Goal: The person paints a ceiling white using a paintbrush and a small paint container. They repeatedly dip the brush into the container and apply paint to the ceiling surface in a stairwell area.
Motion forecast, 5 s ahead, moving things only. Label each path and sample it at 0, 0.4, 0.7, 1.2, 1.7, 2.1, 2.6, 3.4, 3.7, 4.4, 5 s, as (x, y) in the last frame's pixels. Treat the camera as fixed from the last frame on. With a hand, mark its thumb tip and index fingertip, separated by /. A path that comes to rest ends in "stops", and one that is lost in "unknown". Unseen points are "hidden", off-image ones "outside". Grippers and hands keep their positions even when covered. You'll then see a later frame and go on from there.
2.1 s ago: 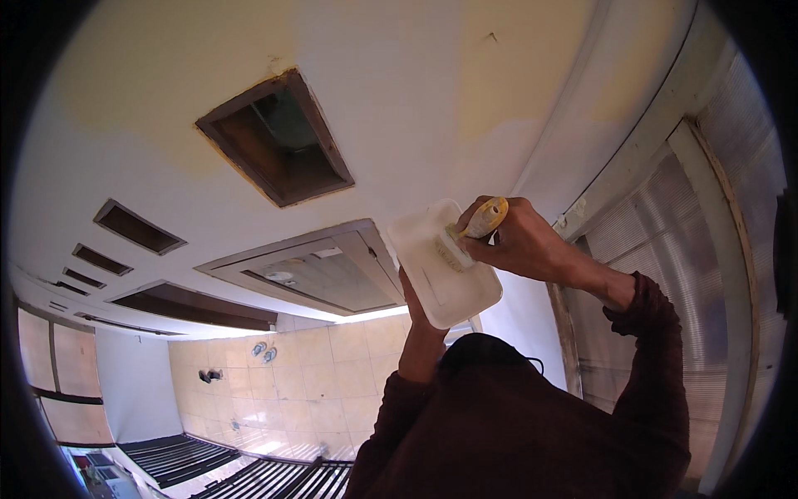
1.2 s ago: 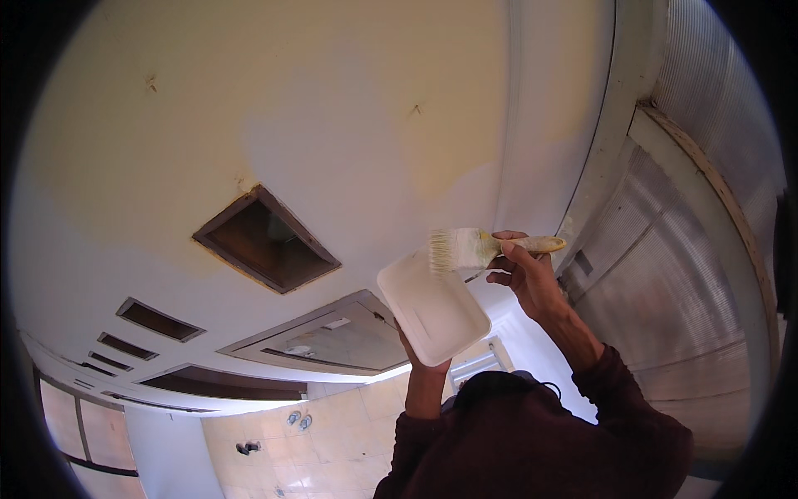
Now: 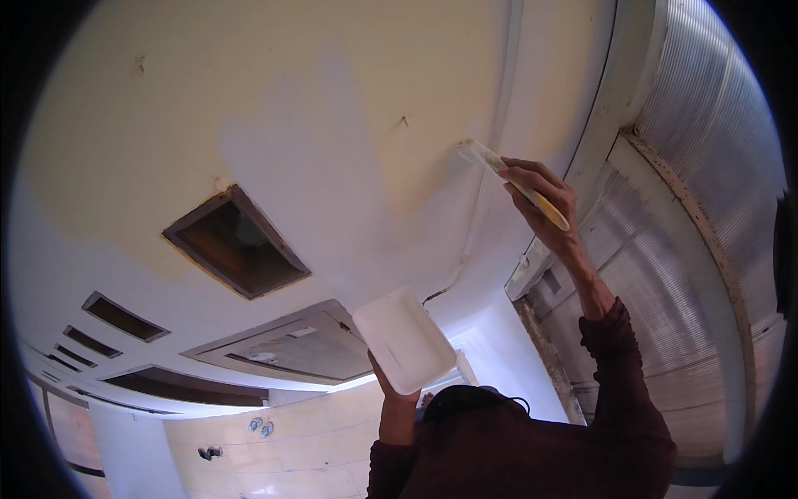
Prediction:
yellow-handled paintbrush: (511, 178) (532, 58) (492, 189) (512, 152) (499, 181) (472, 270) (499, 186) (478, 237) (486, 135) (465, 249) (531, 32)
right hand: (508, 188)/(503, 175) (533, 78)/(519, 60) (503, 211)/(486, 199) (514, 171)/(503, 157) (506, 202)/(493, 191) (483, 287)/(474, 280) (500, 201)/(491, 190) (482, 248)/(472, 240) (481, 149)/(475, 137) (475, 264)/(462, 255) (499, 55)/(485, 33)

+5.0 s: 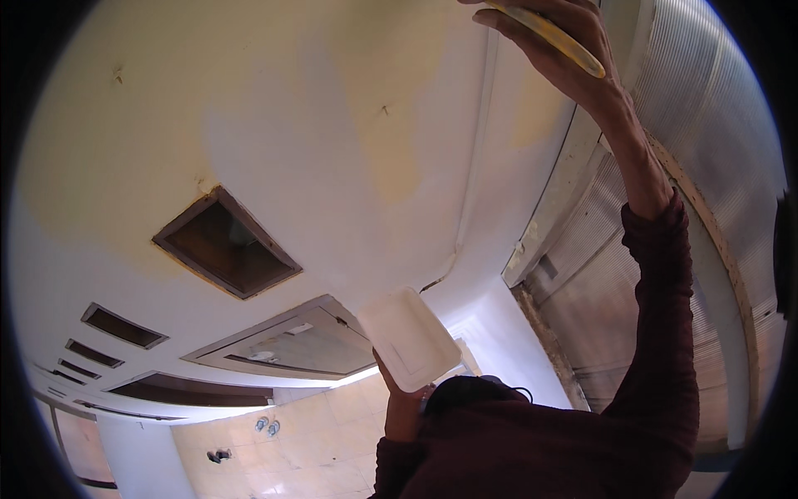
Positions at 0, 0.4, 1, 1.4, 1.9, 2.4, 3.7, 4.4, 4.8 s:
yellow-handled paintbrush: (514, 12) (471, 220) (524, 48) (485, 198) (468, 282) (464, 285) (458, 187) (396, 185) (405, 195)
white rectangular paint container: (409, 339) (412, 338) (416, 337) (417, 335) (423, 333) (441, 316) (405, 327) (409, 331) (406, 333)
left hand: (374, 345)/(393, 321) (379, 338)/(403, 318) (379, 336)/(403, 310) (383, 333)/(408, 311) (386, 331)/(412, 310) (405, 310)/(432, 290) (372, 326)/(388, 304) (379, 329)/(395, 310) (376, 332)/(391, 313)
right hand: (481, 37)/(465, 15) (483, 238)/(469, 230) (518, 72)/(508, 54) (493, 221)/(481, 212) (476, 292)/(469, 282) (461, 292)/(463, 281) (459, 202)/(458, 183) (404, 202)/(382, 183) (417, 211)/(402, 195)

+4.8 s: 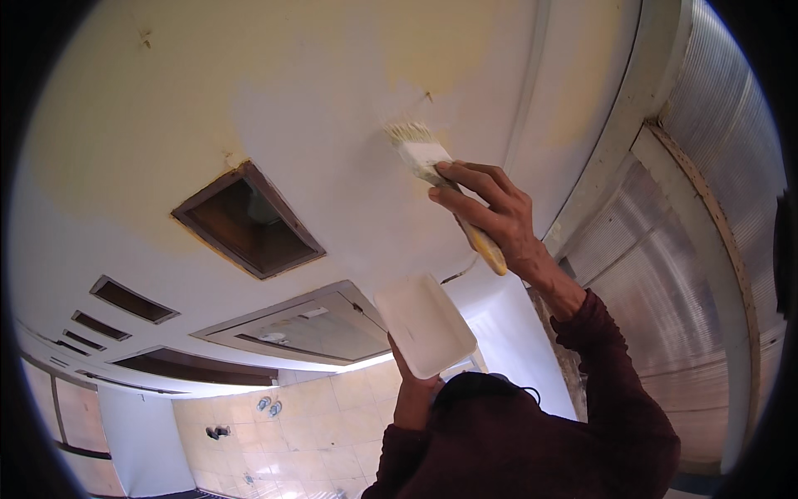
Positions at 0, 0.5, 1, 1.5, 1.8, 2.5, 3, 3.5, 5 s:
yellow-handled paintbrush: (444, 185) (506, 103) (510, 133) (479, 76) (491, 89) (480, 171) (469, 252) (462, 166) (445, 278)
white rectangular paint container: (425, 324) (425, 323) (428, 324) (427, 323) (427, 322) (428, 328) (426, 330) (426, 331) (414, 339)
left hand: (395, 321)/(412, 303) (393, 322)/(412, 302) (397, 320)/(417, 303) (395, 325)/(414, 303) (393, 322)/(413, 300) (395, 326)/(417, 306) (394, 329)/(413, 310) (393, 331)/(413, 312) (383, 340)/(406, 319)
right hand: (454, 202)/(442, 185) (521, 119)/(519, 99) (505, 155)/(499, 140) (497, 89)/(489, 65) (505, 98)/(499, 75) (487, 197)/(473, 180) (477, 263)/(462, 247) (466, 195)/(449, 177) (454, 296)/(444, 287)

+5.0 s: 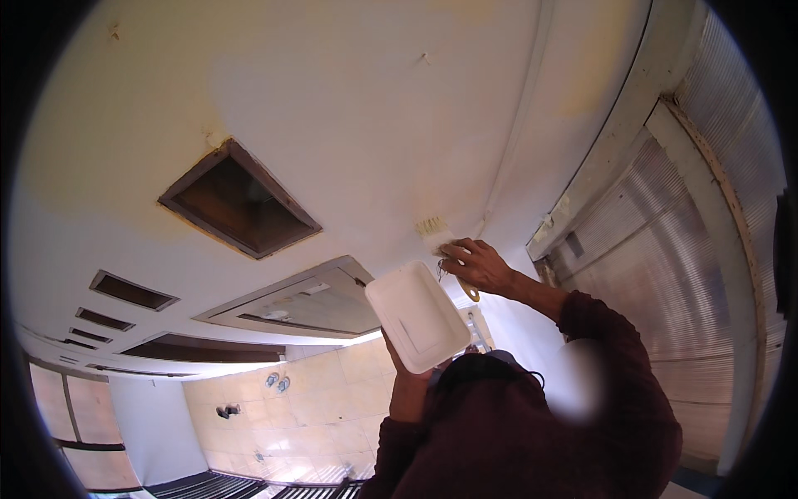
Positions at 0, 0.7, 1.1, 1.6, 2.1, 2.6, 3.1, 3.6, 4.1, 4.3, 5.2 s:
yellow-handled paintbrush: (448, 253) (428, 175) (441, 253) (480, 125) (450, 252) (423, 92) (430, 63) outside (508, 107) (542, 16) outside
white rectangular paint container: (416, 317) hidden hidden hidden hidden (426, 312) (428, 310) (430, 308) (432, 305) stops
right hand: (457, 271)/(446, 262) (445, 211)/(427, 200) (450, 271)/(440, 262) (484, 156)/(470, 139) (459, 264)/(447, 255) (430, 112)/(404, 93) (447, 87)/(422, 72) outside (520, 135)/(502, 122) (534, 33)/(524, 15) (554, 5)/outside

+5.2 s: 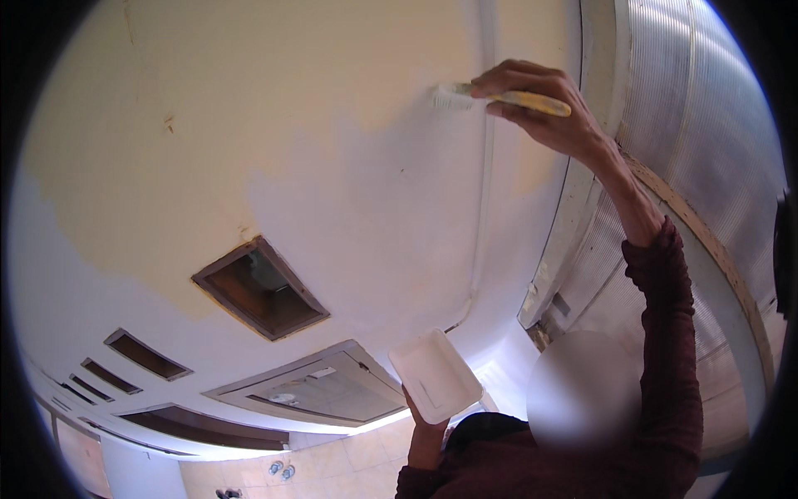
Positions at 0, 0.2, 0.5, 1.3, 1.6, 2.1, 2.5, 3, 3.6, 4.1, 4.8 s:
yellow-handled paintbrush: (494, 95) (497, 16) (481, 189) (501, 286) (478, 316) (490, 289) (480, 140) outside outside (419, 100) outside
white rectangular paint container: (435, 375) (436, 376) (438, 375) (457, 347) (462, 343) (451, 333) (442, 341) (442, 356) (444, 353) (444, 358) (451, 350)
left hand: (404, 378)/(423, 361) (404, 377)/(424, 359) (408, 374)/(426, 357) (423, 343)/(446, 324) (428, 339)/(450, 321) (418, 334)/(440, 315) (405, 342)/(426, 317) (408, 357)/(427, 335) (410, 356)/(428, 336) (410, 357)/(428, 337) (403, 363)/(423, 343)
right hand: (491, 113)/(481, 98) (490, 35)/(478, 16) (495, 211)/(477, 201) (498, 287)/(496, 279) (473, 322)/(476, 310) (502, 274)/(493, 278) (498, 136)/(485, 128) outside outside (433, 115)/(407, 102) outside

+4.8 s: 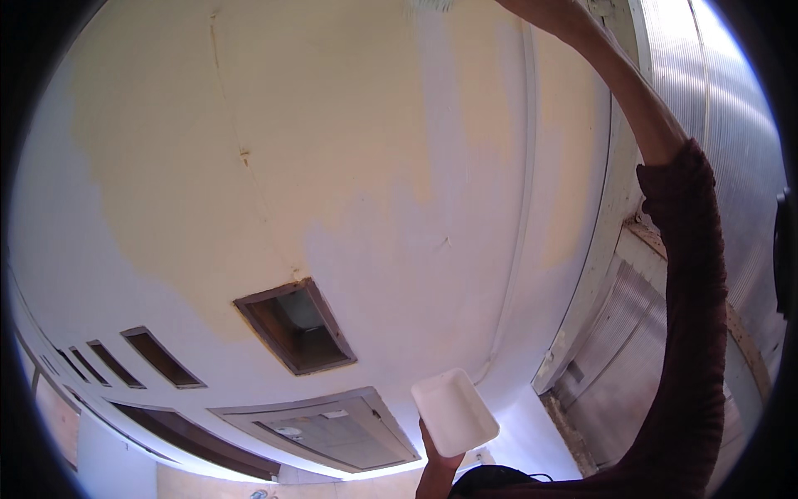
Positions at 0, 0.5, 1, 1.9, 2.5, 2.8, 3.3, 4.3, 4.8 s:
yellow-handled paintbrush: (433, 4) (433, 263) (380, 37) (441, 74) (460, 232) (482, 188) (462, 68) (501, 357) (508, 90)
white rectangular paint container: (455, 412) (448, 418) (446, 420) (446, 418) (445, 422) (444, 424) (445, 424) (461, 398) (455, 413)
left hand: (409, 422)/(429, 405) (413, 418)/(433, 400) (413, 421)/(432, 404) (414, 421)/(432, 404) (415, 422)/(435, 405) (413, 426)/(431, 410) (416, 426)/(433, 410) (426, 397)/(453, 377) (422, 410)/(443, 392)
right hand: (420, 4)/outside (440, 273)/(422, 266) (391, 25)/(383, 7) (442, 82)/(431, 69) (471, 245)/(458, 236) (478, 200)/(472, 187) (468, 85)/(458, 70) (514, 341)/(505, 343) (514, 92)/(512, 79)

